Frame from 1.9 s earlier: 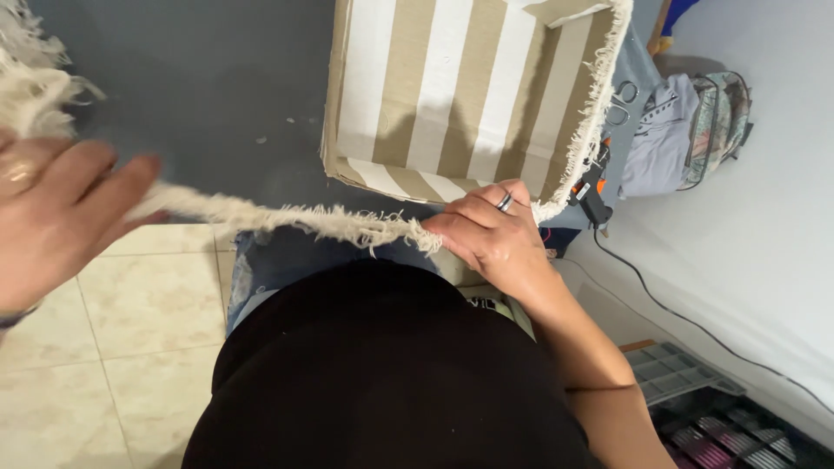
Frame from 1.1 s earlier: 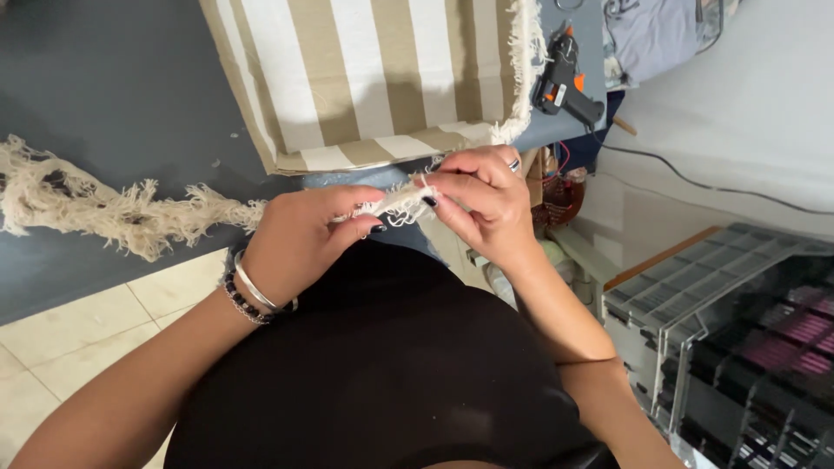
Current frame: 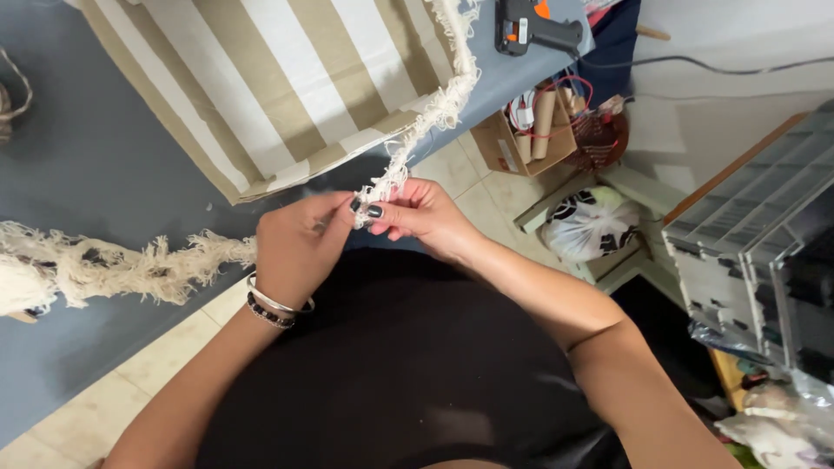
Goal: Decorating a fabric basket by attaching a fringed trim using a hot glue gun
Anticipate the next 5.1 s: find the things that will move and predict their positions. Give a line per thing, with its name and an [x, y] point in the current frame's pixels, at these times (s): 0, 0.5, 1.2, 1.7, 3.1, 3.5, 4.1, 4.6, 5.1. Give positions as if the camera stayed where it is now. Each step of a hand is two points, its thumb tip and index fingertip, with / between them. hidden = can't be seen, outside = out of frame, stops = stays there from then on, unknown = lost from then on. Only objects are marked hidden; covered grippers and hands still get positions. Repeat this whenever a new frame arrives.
cream fringed trim: [241, 253] [235, 252] [231, 264] [218, 267] [332, 199] [314, 191] [316, 191] [325, 191] [324, 189]
left hand: [354, 205]/[355, 196] [343, 203]/[344, 195] [347, 201]/[345, 197] [347, 206]/[342, 201] [309, 210]/[314, 205] [277, 199]/[275, 195] [275, 204]/[275, 205] [285, 204]/[285, 211] [287, 202]/[282, 208]
right hand: [370, 211]/[374, 209] [422, 193]/[424, 187] [389, 215]/[390, 214] [403, 186]/[388, 167] [432, 132]/[430, 121] [416, 139]/[410, 126] [460, 104]/[454, 93] [463, 98]/[456, 84] [456, 110]/[451, 92]

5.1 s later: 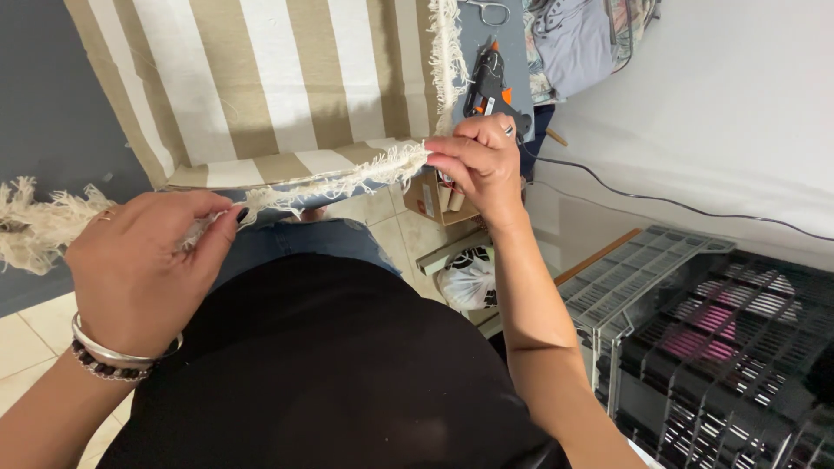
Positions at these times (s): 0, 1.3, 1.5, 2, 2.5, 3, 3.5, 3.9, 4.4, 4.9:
cream fringed trim: [276, 198] [268, 199] [264, 198] [261, 198] [256, 197] [244, 197] [232, 198] [219, 199] [209, 201] [202, 210]
left hand: [228, 202]/[220, 208] [224, 202]/[214, 208] [224, 202]/[212, 207] [222, 198]/[213, 207] [218, 194]/[208, 198] [209, 198]/[203, 198] [193, 197]/[188, 201] [194, 199]/[182, 198] [177, 202]/[169, 197] [167, 219]/[168, 225]
right hand: [428, 160]/[428, 142] [395, 165]/[395, 159] [389, 178]/[395, 160] [372, 174]/[374, 162] [348, 178]/[344, 169] [343, 188]/[343, 177] [318, 180]/[314, 167] [305, 193]/[304, 178] [288, 198]/[285, 171] [270, 195]/[269, 186]

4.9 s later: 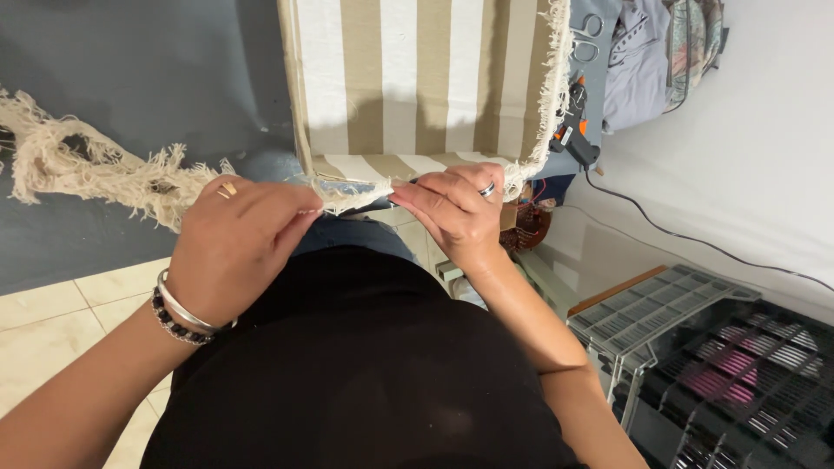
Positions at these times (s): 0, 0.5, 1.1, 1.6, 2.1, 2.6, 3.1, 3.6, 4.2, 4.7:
striped fabric basket: [422, 89] [422, 89] [422, 89] [422, 89] [422, 89] [422, 89] [422, 89] [538, 85] [529, 96] [529, 96]
cream fringed trim: [339, 199] [338, 188] [356, 229] [364, 235] [345, 219] [366, 236] [379, 222] [481, 199] [442, 209] [442, 208]
black and orange hot glue gun: [575, 128] [575, 128] [575, 128] [570, 120] [582, 129] [567, 140] [645, 173] [582, 205] stops
left hand: [309, 203]/[310, 209] [302, 184]/[307, 178] [355, 268]/[368, 263] [360, 281]/[377, 257] [322, 230]/[331, 220] [340, 255]/[349, 247] [359, 236]/[332, 157] [463, 214]/[459, 169] [518, 239]/[520, 241] [521, 234]/[512, 244]
right hand: [395, 194]/[398, 187] [387, 186]/[392, 179] [606, 152]/[609, 126] [569, 156]/[599, 96] [567, 160]/[618, 100] [563, 171]/[583, 130] [608, 185]/[625, 164] [560, 221]/[570, 198] [567, 218]/[568, 210] [569, 213]/[575, 214]

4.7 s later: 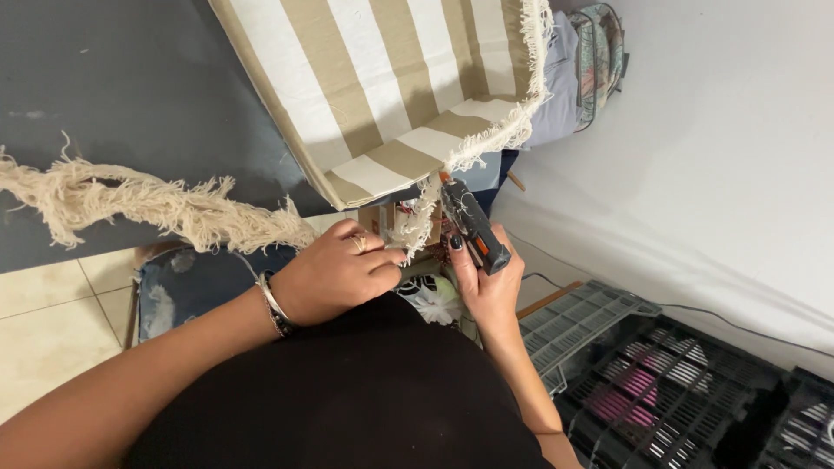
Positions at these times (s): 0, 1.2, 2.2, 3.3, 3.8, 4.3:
cream fringed trim: [293, 231] [281, 230] [288, 230] [360, 222] [348, 214] [347, 218]
black and orange hot glue gun: [472, 224] [404, 254] [454, 256] [493, 171] stops
left hand: [396, 265]/[386, 276] [389, 266]/[384, 273] [388, 274]/[380, 278] [320, 249]/[333, 254] [307, 233]/[322, 234] [303, 240]/[318, 237]
right hand: [457, 237]/[466, 238] [397, 271]/[413, 251] [440, 267]/[453, 255] [487, 187]/[490, 186] [435, 173]/[434, 172] [425, 182]/[425, 172]

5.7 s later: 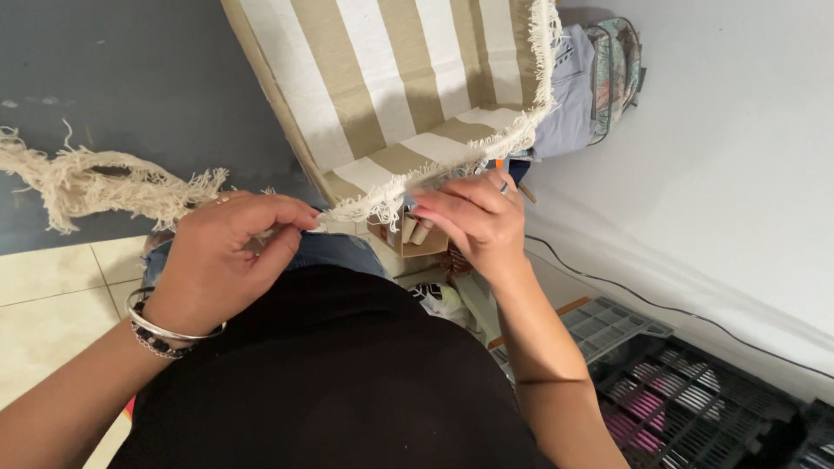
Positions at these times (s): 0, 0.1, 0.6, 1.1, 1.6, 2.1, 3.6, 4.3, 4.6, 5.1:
striped fabric basket: [397, 94] [397, 94] [397, 94] [397, 94] [397, 94] [397, 94] [397, 72] [390, 53] [381, 41] [369, 27]
cream fringed trim: [339, 215] [337, 214] [335, 213] [331, 212] [326, 210] [305, 212] [247, 219] [267, 214] [280, 211] [251, 213]
left hand: [295, 227]/[310, 225] [296, 224]/[309, 223] [294, 223]/[310, 221] [294, 215]/[310, 215] [294, 208]/[300, 203] [281, 236]/[273, 207] [412, 186]/[397, 185] [430, 181]/[418, 160] [421, 162]/[414, 168] [407, 194]/[412, 166]
right hand: [415, 214]/[420, 196] [399, 204]/[401, 190] [384, 216]/[391, 188] [355, 209]/[356, 197] [351, 213]/[349, 196] [447, 272]/[461, 255] [421, 181]/[433, 166] [442, 178]/[466, 162] [443, 172]/[452, 171] [515, 192]/[512, 187]

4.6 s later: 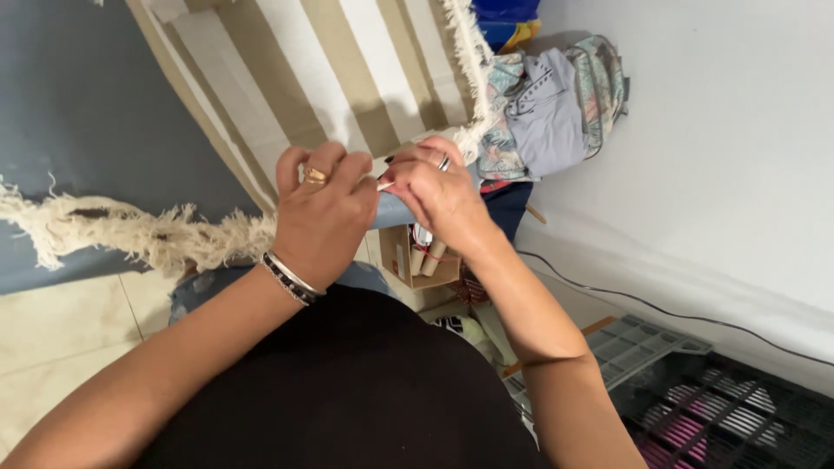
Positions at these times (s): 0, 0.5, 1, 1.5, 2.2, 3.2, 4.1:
striped fabric basket: [319, 81] [307, 71] [312, 63] [329, 61] [341, 55] [320, 71] [320, 71]
cream fringed trim: [241, 237] [215, 241] [177, 243] [236, 244] [233, 253] [264, 246] [169, 250]
left hand: [370, 181]/[363, 187] [361, 212]/[360, 185] [344, 217]/[323, 195] [391, 184]/[392, 178] [404, 187]/[418, 140] [252, 262]/[239, 264] [346, 242]/[317, 175]
right hand: [386, 186]/[397, 185] [455, 196]/[455, 193] [398, 185]/[395, 181] [438, 180]/[422, 173] [447, 177]/[444, 172] [487, 211]/[484, 204] [379, 219]/[384, 164]

